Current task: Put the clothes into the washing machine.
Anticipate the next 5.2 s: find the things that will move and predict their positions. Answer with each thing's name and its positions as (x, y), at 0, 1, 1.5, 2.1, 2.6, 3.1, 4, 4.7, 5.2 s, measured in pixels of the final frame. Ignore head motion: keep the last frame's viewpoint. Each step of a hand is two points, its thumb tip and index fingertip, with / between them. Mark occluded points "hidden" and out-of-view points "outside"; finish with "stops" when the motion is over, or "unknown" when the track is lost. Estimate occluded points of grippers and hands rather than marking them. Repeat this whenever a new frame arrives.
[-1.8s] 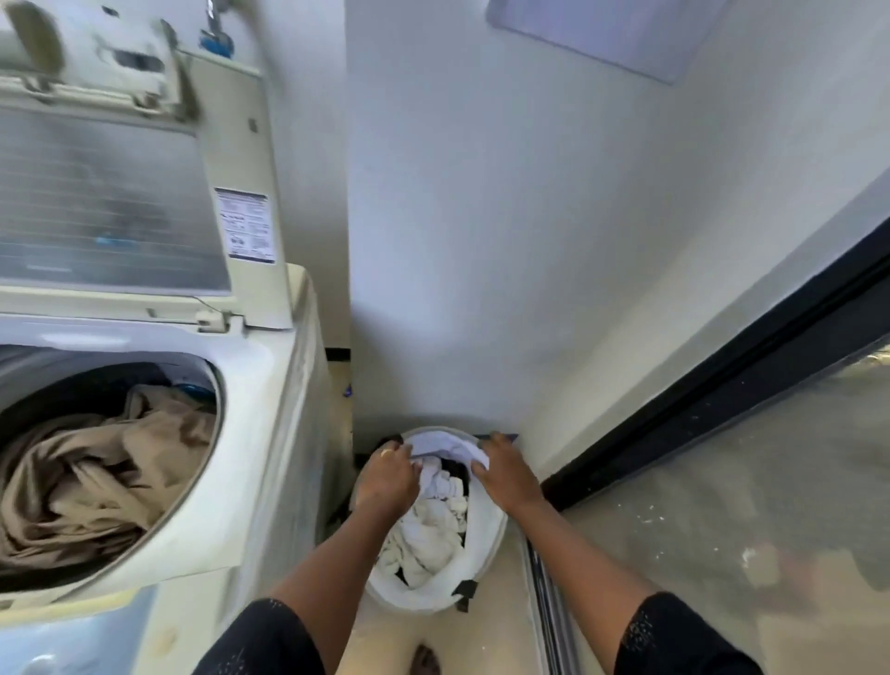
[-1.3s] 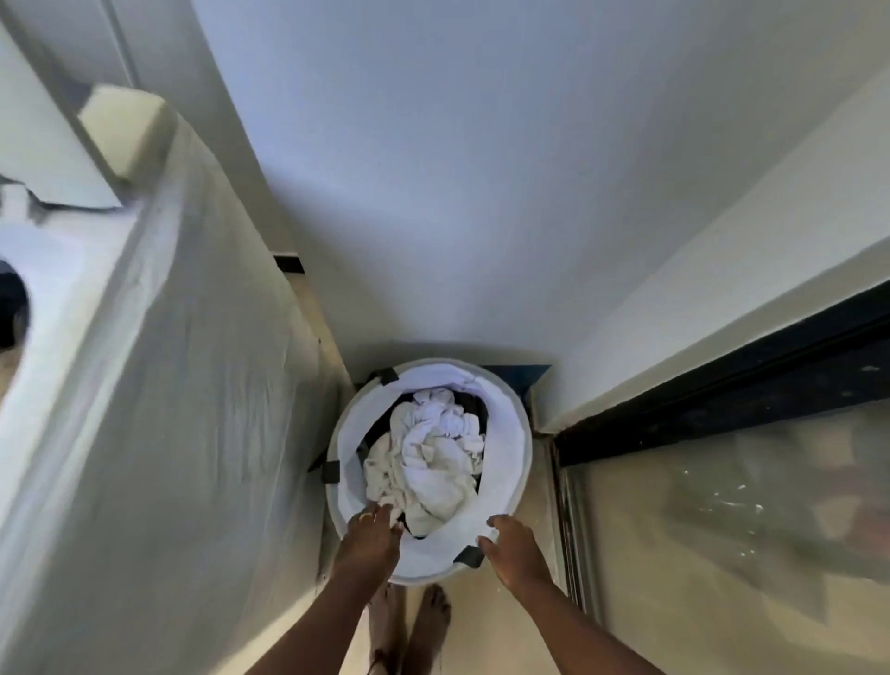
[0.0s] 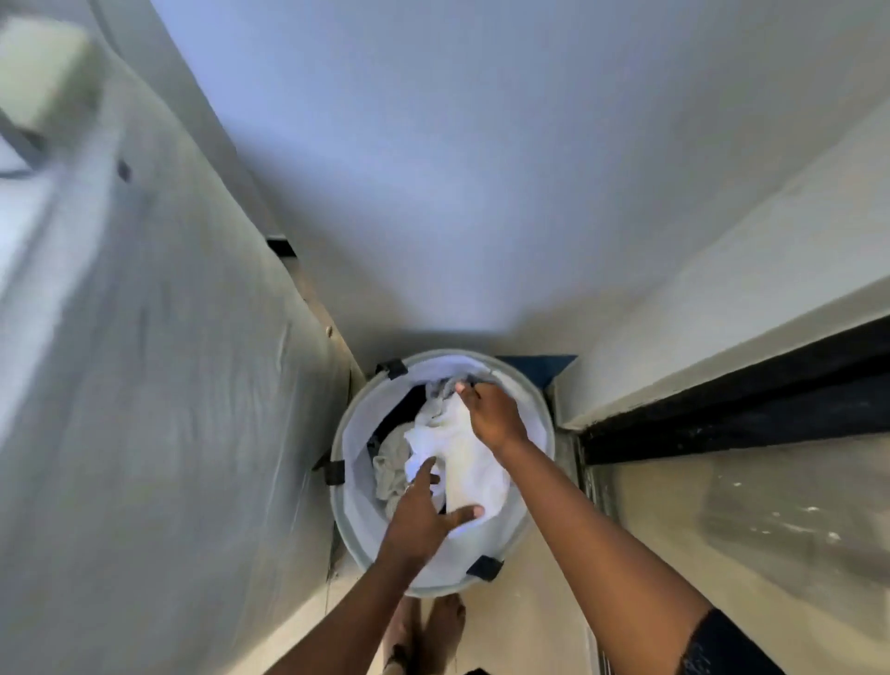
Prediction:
white T-shirt: (462, 457) (98, 409) hidden hidden outside outside stops
white shirt: (392, 462) (392, 462) (392, 462) (392, 462) (392, 462) (392, 462) (392, 462) (442, 451) (436, 447)
right hand: (458, 383)/(468, 412) outside unknown

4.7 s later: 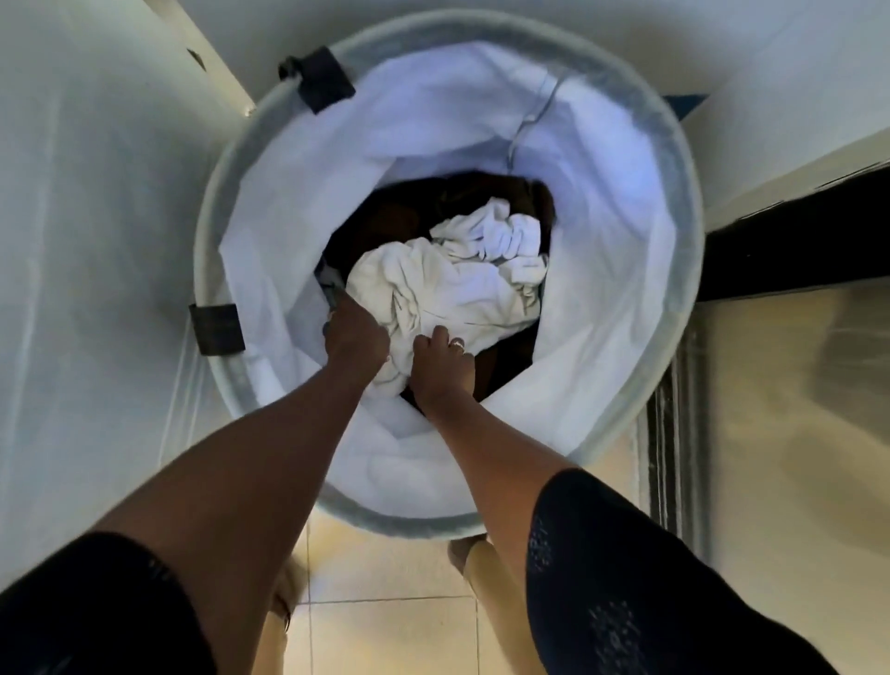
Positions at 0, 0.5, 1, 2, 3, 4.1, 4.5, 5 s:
white shirt: (448, 290) (428, 277) (459, 223) hidden hidden hidden hidden hidden
left hand: (381, 322)/(342, 297) (292, 294)/(302, 269) unknown
right hand: (421, 359)/(425, 339) (558, 269)/(522, 267) unknown

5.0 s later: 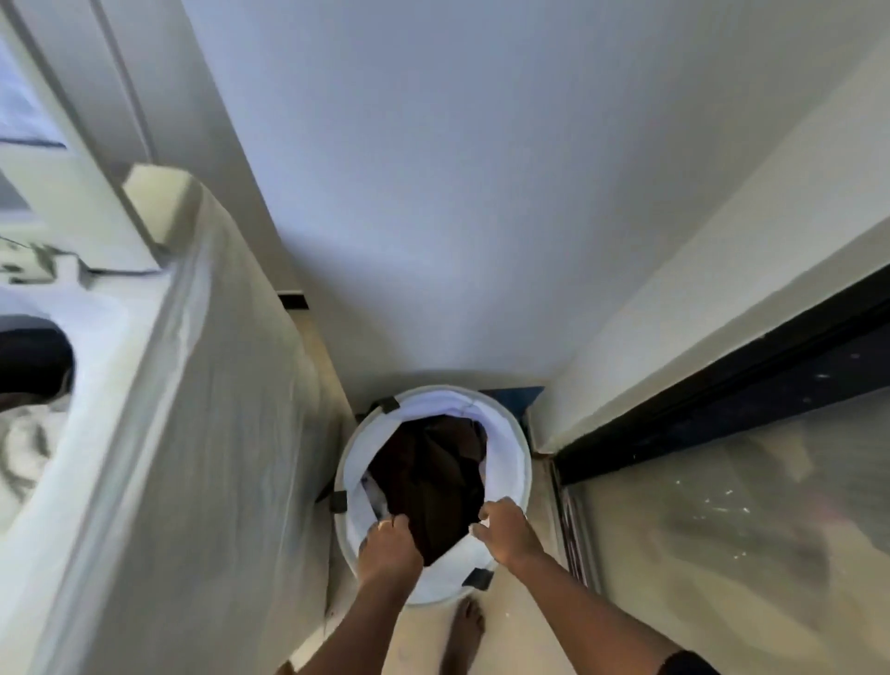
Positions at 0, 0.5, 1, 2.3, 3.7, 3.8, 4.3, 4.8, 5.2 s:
brown jacket: (428, 480) (428, 480) (427, 474) (454, 459) (431, 510) (431, 509) (483, 462) (526, 550) (649, 547)
white lined laundry basket: (432, 494) (432, 494) (432, 494) (432, 494) (428, 477) (434, 469) (437, 500) outside outside
left hand: (401, 538)/(403, 514) (405, 548)/(402, 532) (408, 537)/(405, 524) (424, 477)/(424, 506) (376, 576)/(377, 574) (394, 562)/(399, 561) (399, 543)/(403, 544) (454, 312)/(455, 245) (546, 232)/(539, 212)
right hand: (472, 525)/(483, 525) (439, 528)/(453, 532) (434, 507)/(438, 502) (425, 523)/(422, 535) (469, 471)/(478, 465) (463, 468)/(475, 465) (542, 366)/(558, 363) (611, 330)/(651, 334) unknown

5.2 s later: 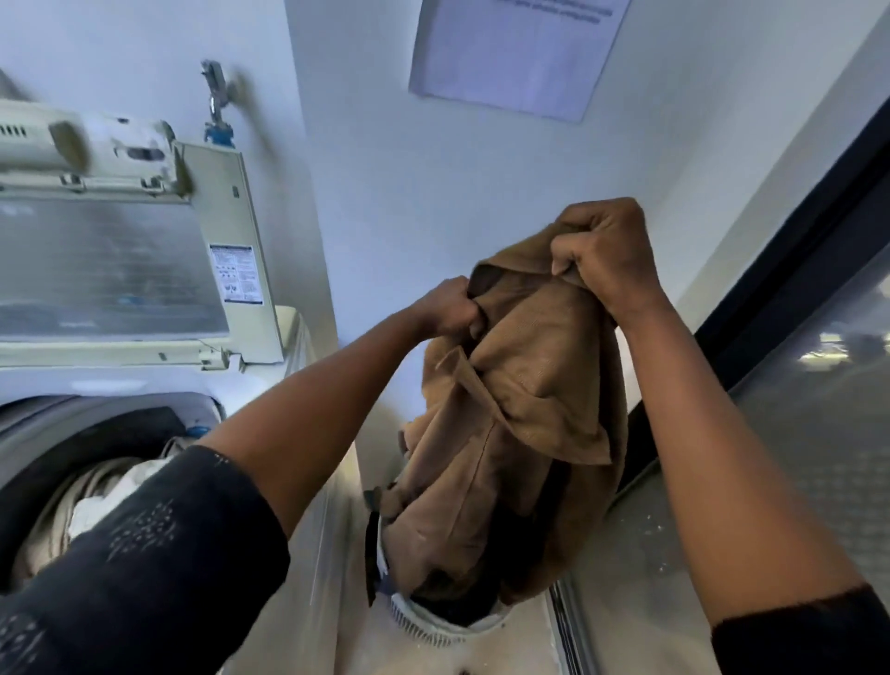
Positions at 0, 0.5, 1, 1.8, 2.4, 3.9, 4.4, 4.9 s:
brown jacket: (508, 431) (489, 377) (475, 282) (396, 264) (331, 130) (122, 455) (159, 479) (159, 515)
left hand: (479, 333)/(480, 324) (429, 193)/(428, 202) (477, 40)/(502, 90) outside outside outside (12, 440)/(4, 357) (18, 568)/(14, 539)
right hand: (556, 269)/(570, 269) (581, 128)/(585, 122) outside (388, 264)/(446, 164) outside (45, 475)/(94, 434) (118, 498)/(152, 448) (95, 531)/(92, 443)

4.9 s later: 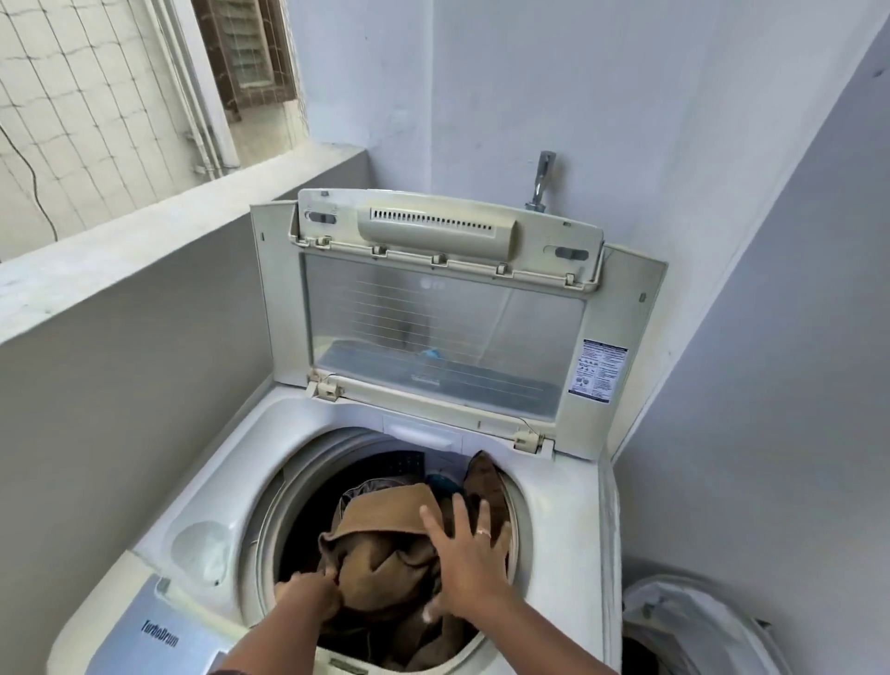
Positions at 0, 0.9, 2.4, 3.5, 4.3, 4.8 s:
brown jacket: (396, 564) (364, 477) stops
left hand: (332, 600)/(320, 562) (516, 475)/(518, 439) outside outside outside outside
right hand: (426, 606)/(423, 506) (536, 498)/(526, 487) outside (887, 652)/(866, 653) outside outside

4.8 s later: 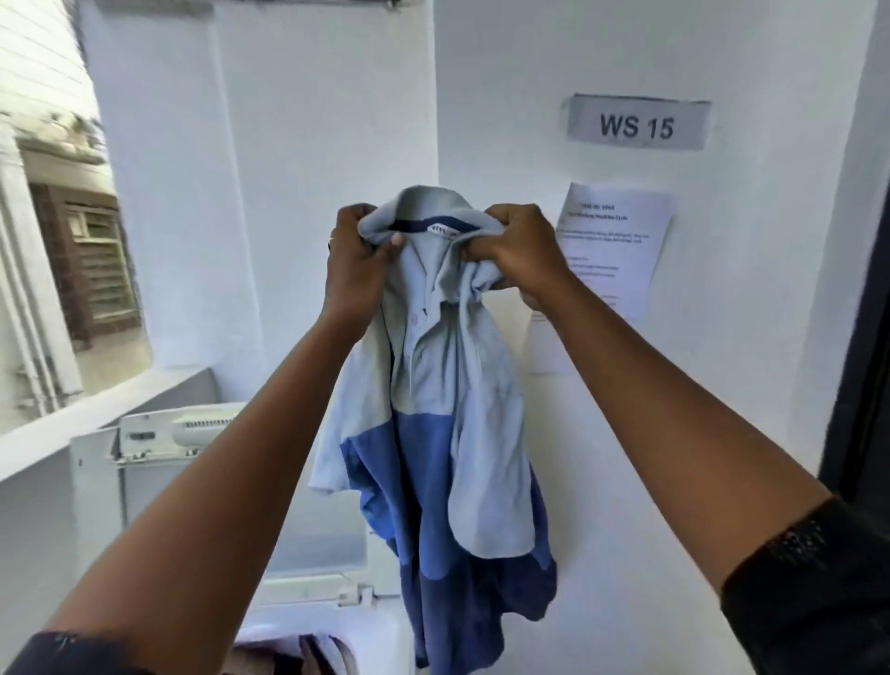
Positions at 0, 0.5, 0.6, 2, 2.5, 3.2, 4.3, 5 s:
blue striped polo shirt: (434, 431) (251, 418) (219, 444) outside outside hidden hidden hidden
left hand: (398, 235)/(379, 219) (208, 173)/(193, 159) (189, 204)/(174, 197) outside (410, 596)/(418, 602) outside outside outside
right hand: (470, 256)/(476, 249) (262, 210)/(274, 206) (240, 238)/(251, 235) outside (433, 612)/(420, 612) outside outside outside

